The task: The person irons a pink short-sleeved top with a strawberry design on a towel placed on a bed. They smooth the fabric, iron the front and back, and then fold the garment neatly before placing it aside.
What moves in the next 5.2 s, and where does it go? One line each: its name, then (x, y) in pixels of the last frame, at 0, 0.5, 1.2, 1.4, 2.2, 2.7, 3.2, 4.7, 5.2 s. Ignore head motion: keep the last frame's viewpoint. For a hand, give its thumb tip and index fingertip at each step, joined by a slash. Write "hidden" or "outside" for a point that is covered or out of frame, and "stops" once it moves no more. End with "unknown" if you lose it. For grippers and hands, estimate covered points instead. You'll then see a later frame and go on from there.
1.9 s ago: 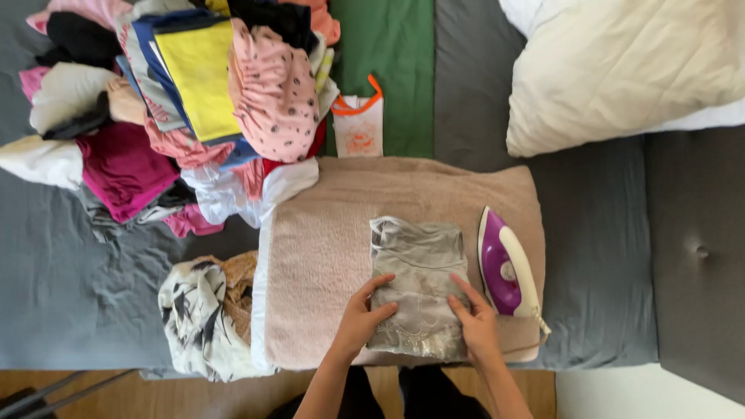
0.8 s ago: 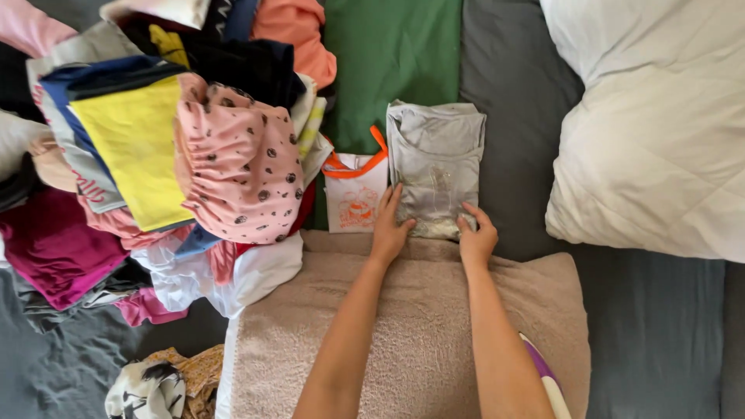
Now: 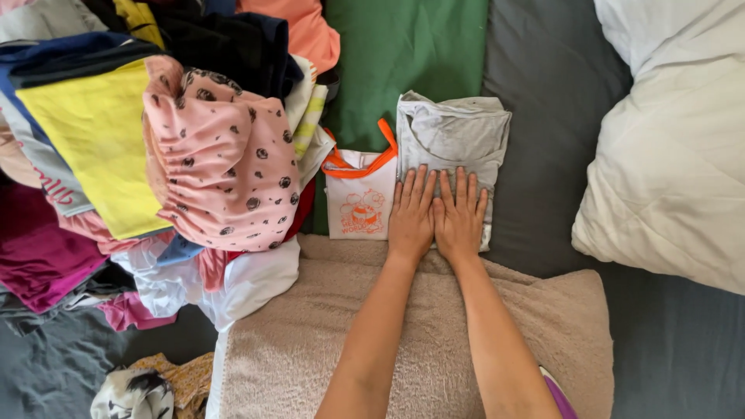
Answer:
folded grey shirt: (451, 169) (483, 118) stops
pink ribbed top with strawberry patch: (212, 269) (212, 269) (212, 269) (212, 269) (190, 229) outside outside outside outside
left hand: (436, 202)/(436, 172) (418, 234)/(414, 204) (213, 284)/(184, 262) (200, 295)/(178, 273) (138, 355)/(97, 328) outside unknown
right hand: (435, 198)/(442, 171) (431, 235)/(451, 205) (220, 278)/(215, 263) (243, 243)/(241, 229) (197, 252)/(201, 253) outside outside unknown

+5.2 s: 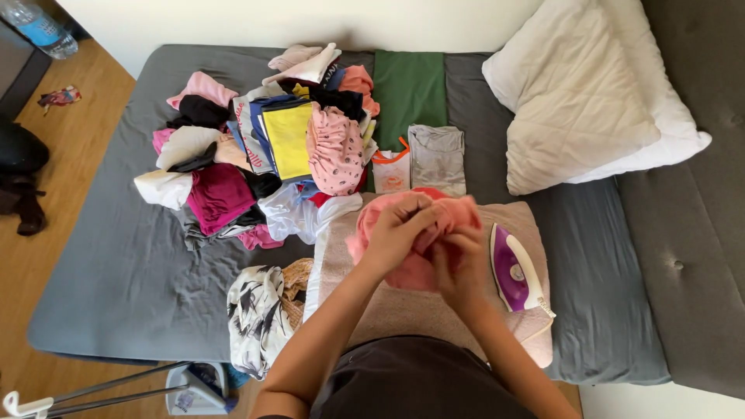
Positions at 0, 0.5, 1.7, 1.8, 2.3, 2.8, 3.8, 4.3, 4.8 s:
pink ribbed top with strawberry patch: (421, 239) (410, 225) (456, 234) (467, 224) (407, 228) (408, 215) (471, 216) (420, 236) (405, 208)
left hand: (439, 210)/(435, 222) (397, 194)/(399, 185) (447, 231)/(443, 219) (474, 261)/(452, 223) (366, 161)/(386, 185) (307, 180)/(332, 184) (429, 264)/(423, 252) (431, 208)/(433, 205) (417, 233)/(343, 141)
right hand: (436, 243)/(448, 235) (433, 231)/(424, 221) (490, 175)/(491, 183) (492, 178)/(493, 181) (425, 235)/(421, 229) (463, 179)/(453, 203) (543, 159)/(534, 168) (416, 247)/(425, 234) (468, 227)/(463, 222)

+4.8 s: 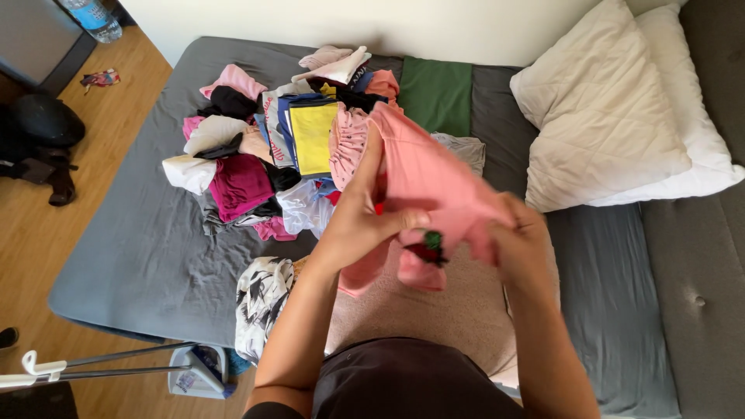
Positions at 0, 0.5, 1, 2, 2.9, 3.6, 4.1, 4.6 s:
pink ribbed top with strawberry patch: (428, 196) (490, 208) (424, 234) (435, 225) (417, 235) (415, 224) (397, 259) (394, 261)
purple and white iron: (517, 282) (517, 282) (517, 282) (517, 282) (517, 282) (517, 282) (517, 282) (488, 255)
left hand: (437, 222)/(376, 122) (408, 241)/(413, 238) (371, 238)/(356, 230) (319, 181)/(325, 178) (281, 178)/(295, 167) (303, 251)/(308, 248) (312, 317)/(300, 309) (318, 278)/(303, 288)
right hand: (486, 226)/(482, 220) (600, 130)/(598, 107) (464, 264)/(486, 265) (519, 201)/(516, 202) (508, 251)/(508, 221) (523, 269)/(522, 271) (476, 320)/(470, 306) (490, 259)/(504, 258)

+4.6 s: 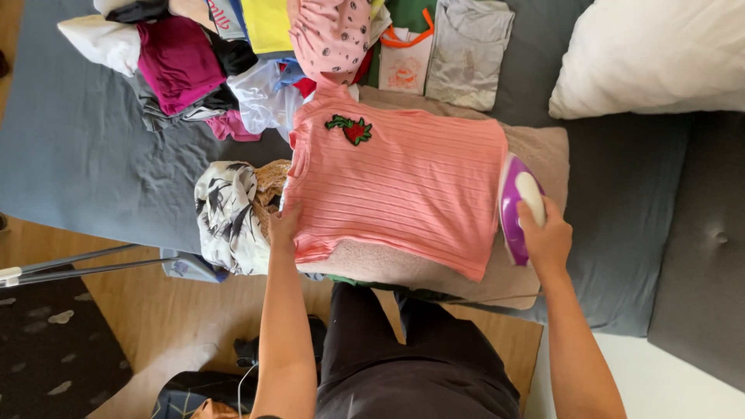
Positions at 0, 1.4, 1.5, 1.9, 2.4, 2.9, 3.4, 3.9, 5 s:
pink ribbed top with strawberry patch: (396, 186) (381, 168) (386, 169) (379, 169) (391, 176) (394, 186) (394, 186) (394, 186) (393, 180)
purple and white iron: (520, 209) (310, 179) (289, 179) (298, 176) (344, 176) (402, 188) (464, 174) (504, 232) (362, 192)
left hand: (305, 204)/(290, 212) (270, 200)/(272, 183) (272, 196)/(262, 188) (294, 200)/(269, 196) (263, 212)/(261, 210) (364, 190)/(357, 165) (369, 193)/(358, 168) (373, 196)/(361, 171) (276, 199)/(270, 202)
right hand: (520, 203)/(537, 198) (366, 221)/(369, 200) (337, 222)/(338, 203) (335, 216)/(345, 196) (377, 218)/(381, 197) (417, 227)/(435, 209) (467, 200)/(493, 195) (496, 265)/(510, 246) (388, 236)/(384, 215)

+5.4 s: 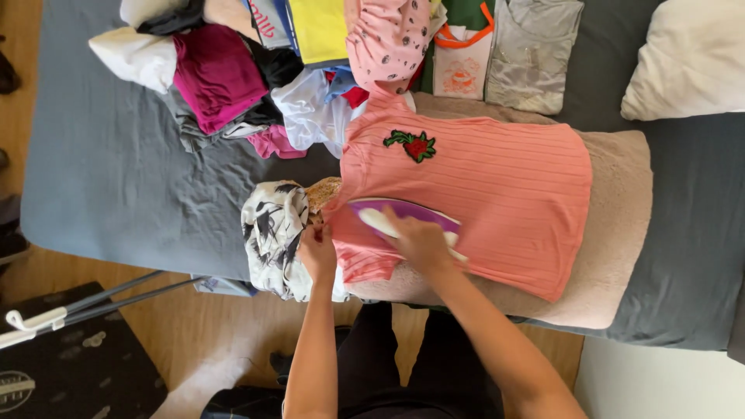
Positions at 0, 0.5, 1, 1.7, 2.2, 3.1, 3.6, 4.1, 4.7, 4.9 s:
pink ribbed top with strawberry patch: (460, 198) (458, 186) (472, 185) (450, 201) (450, 201) (450, 201) (454, 198) (455, 200) (454, 239) (453, 245)
purple and white iron: (403, 223) (440, 206) (445, 190) (474, 151) (528, 262) (623, 237) (632, 211) (626, 221) (626, 221) (617, 220)
left hand: (330, 226)/(325, 231) (365, 192)/(357, 179) (375, 176)/(365, 179) (395, 167)/(396, 147) (447, 185)/(438, 157) (468, 222)/(463, 182) (496, 267)/(507, 258) (438, 249)/(457, 232) (401, 338)/(399, 288) (402, 247)/(381, 231)
right hand: (385, 233)/(385, 208) (430, 217)/(433, 189) (443, 192)/(452, 167) (473, 133)/(489, 120) (527, 271)/(547, 262) (639, 230)/(650, 225) (616, 215)/(663, 190) (540, 270)/(533, 262) (517, 325)/(513, 300) (601, 235)/(642, 218)

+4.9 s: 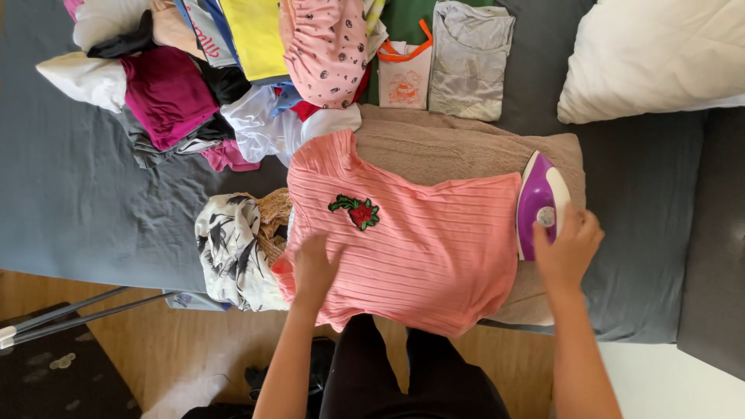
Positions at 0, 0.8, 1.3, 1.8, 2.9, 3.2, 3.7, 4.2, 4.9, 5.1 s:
pink ribbed top with strawberry patch: (399, 242) (389, 244) (393, 242) (400, 237) (400, 237) (400, 237) (400, 242) (384, 242) (372, 266) (376, 274)
purple and white iron: (542, 209) (362, 196) (460, 208) (430, 175) (552, 225) (556, 181) (561, 191) stops
left hand: (349, 246)/(330, 232) (285, 163)/(281, 163) (280, 165)/(277, 169) (387, 177)/(375, 154) (395, 180)/(379, 156) (407, 178)/(399, 159) (405, 182)/(397, 177) (290, 148)/(262, 146) (332, 224)/(342, 225) (315, 256)/(330, 256)
right hand: (533, 225)/(566, 207) (349, 207)/(347, 185) (461, 217)/(468, 190) (416, 175)/(431, 153) (556, 220)/(583, 212) (557, 170)/(581, 165) (494, 188)/(501, 164) (446, 213)/(447, 214) (391, 230)/(378, 217) (389, 256)/(388, 245)

